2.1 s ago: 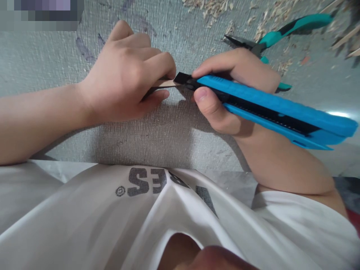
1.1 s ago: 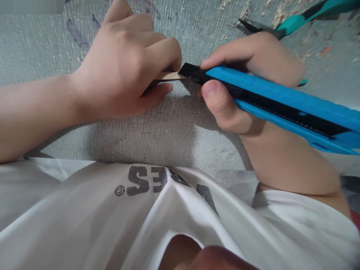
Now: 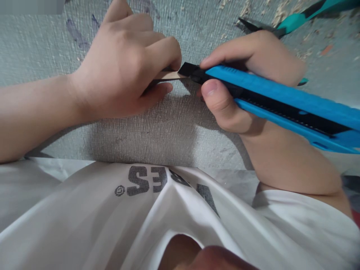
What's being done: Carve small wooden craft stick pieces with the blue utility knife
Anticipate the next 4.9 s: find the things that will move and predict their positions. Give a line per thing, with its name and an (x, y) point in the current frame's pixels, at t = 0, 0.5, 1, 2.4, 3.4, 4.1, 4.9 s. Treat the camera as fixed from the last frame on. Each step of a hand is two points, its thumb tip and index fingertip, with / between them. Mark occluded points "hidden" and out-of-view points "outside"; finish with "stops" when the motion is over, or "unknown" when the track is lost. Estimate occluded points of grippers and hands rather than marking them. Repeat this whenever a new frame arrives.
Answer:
left hand: (163, 81)/(168, 65) (162, 82)/(167, 65) (164, 83)/(168, 63) (166, 81)/(166, 67) (169, 85)/(166, 65) (180, 82)/(168, 65) (167, 83)/(170, 65)
right hand: (195, 101)/(195, 71) (194, 100)/(195, 72) (195, 100)/(192, 72) (205, 85)/(196, 71) (204, 86)/(196, 70) (202, 87)/(195, 73) (205, 86)/(190, 71)

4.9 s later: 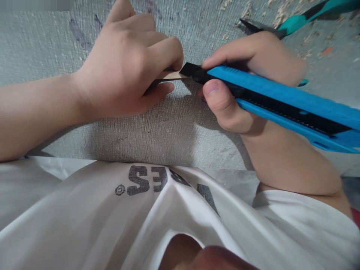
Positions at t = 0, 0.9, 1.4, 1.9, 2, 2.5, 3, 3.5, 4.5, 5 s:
blue utility knife: (281, 105) (275, 104) stops
right hand: (207, 86)/(191, 70) (215, 81)/(193, 67) stops

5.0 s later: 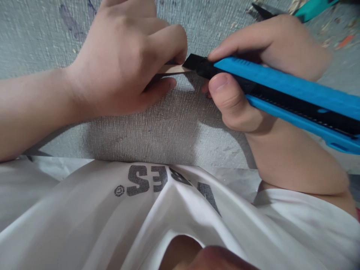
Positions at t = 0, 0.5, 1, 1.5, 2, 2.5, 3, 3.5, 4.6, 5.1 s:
blue utility knife: (289, 100) (289, 100) (288, 100) (289, 100) (289, 100) (289, 100) (287, 100) (280, 97) (275, 96) (277, 96)
right hand: (223, 72)/(199, 59) (221, 74)/(198, 62) (222, 75)/(196, 59) (222, 71)/(196, 61) (221, 72)/(197, 61) (223, 71)/(196, 61) (222, 76)/(194, 61) (225, 76)/(195, 58) (199, 76)/(196, 60) (211, 77)/(193, 58)

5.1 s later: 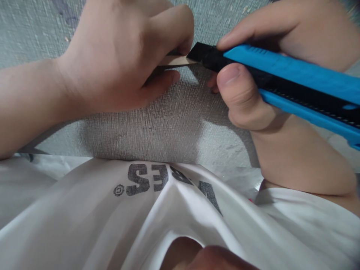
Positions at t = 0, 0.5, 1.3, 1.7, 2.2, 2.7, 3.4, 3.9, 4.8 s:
blue utility knife: (295, 90) (295, 90) (293, 90) (291, 90) stops
left hand: (165, 68)/(170, 50) (168, 67)/(172, 49) (170, 65)/(172, 45) (169, 65)/(169, 49) (170, 63)/(170, 50) (175, 61)/(162, 50) (173, 61)/(157, 52) (171, 64)/(157, 53) (172, 61)/(173, 43)
right hand: (219, 69)/(199, 47) (217, 69)/(197, 48) (204, 88)/(197, 48) (197, 89)/(198, 50) (187, 61)/(194, 51) (217, 69)/(199, 47) (212, 70)/(198, 50) (216, 69)/(198, 48) (213, 77)/(200, 45)

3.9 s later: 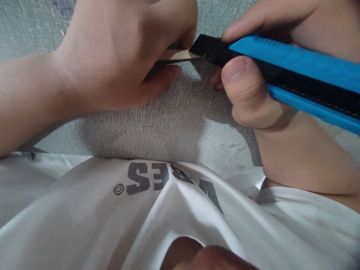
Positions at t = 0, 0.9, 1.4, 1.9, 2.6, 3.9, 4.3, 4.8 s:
blue utility knife: (299, 83) (299, 83) (309, 86) (334, 90) (343, 91) (334, 91) (329, 90) (328, 90)
left hand: (172, 59)/(157, 48) (173, 56)/(174, 37) (171, 62)/(173, 39) (179, 68)/(175, 41) (192, 69)/(175, 45) (182, 68)/(177, 42) (192, 69)/(174, 41) (193, 67)/(170, 43)
right hand: (220, 63)/(201, 41) (216, 72)/(203, 38) unknown

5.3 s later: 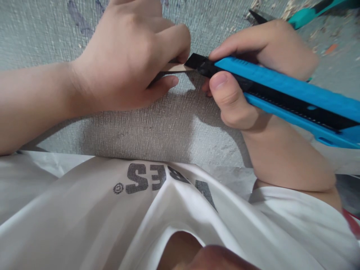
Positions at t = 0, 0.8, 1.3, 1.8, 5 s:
left hand: (183, 75)/(169, 55) (185, 77)/(171, 56) (189, 74)/(170, 55) (180, 77)/(162, 58) (178, 78)/(171, 55)

